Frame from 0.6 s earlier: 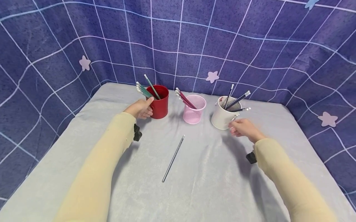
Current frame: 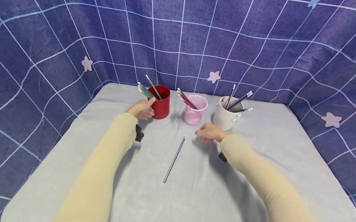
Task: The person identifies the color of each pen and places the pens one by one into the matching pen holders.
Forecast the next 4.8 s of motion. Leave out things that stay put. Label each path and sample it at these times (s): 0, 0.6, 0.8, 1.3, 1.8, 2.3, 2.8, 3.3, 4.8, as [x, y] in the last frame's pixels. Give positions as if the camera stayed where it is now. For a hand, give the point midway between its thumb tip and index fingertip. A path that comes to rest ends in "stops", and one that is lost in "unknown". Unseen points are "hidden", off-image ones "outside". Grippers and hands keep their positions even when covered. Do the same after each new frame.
dark blue pen with white tip: [175, 159] [172, 159] [168, 160] [168, 160] [171, 156] [176, 133] [183, 104] [225, 87] [255, 100]
right hand: [194, 135] [174, 148] [170, 149] [168, 150] [169, 146] [174, 124] [184, 102] [223, 90] [255, 99]

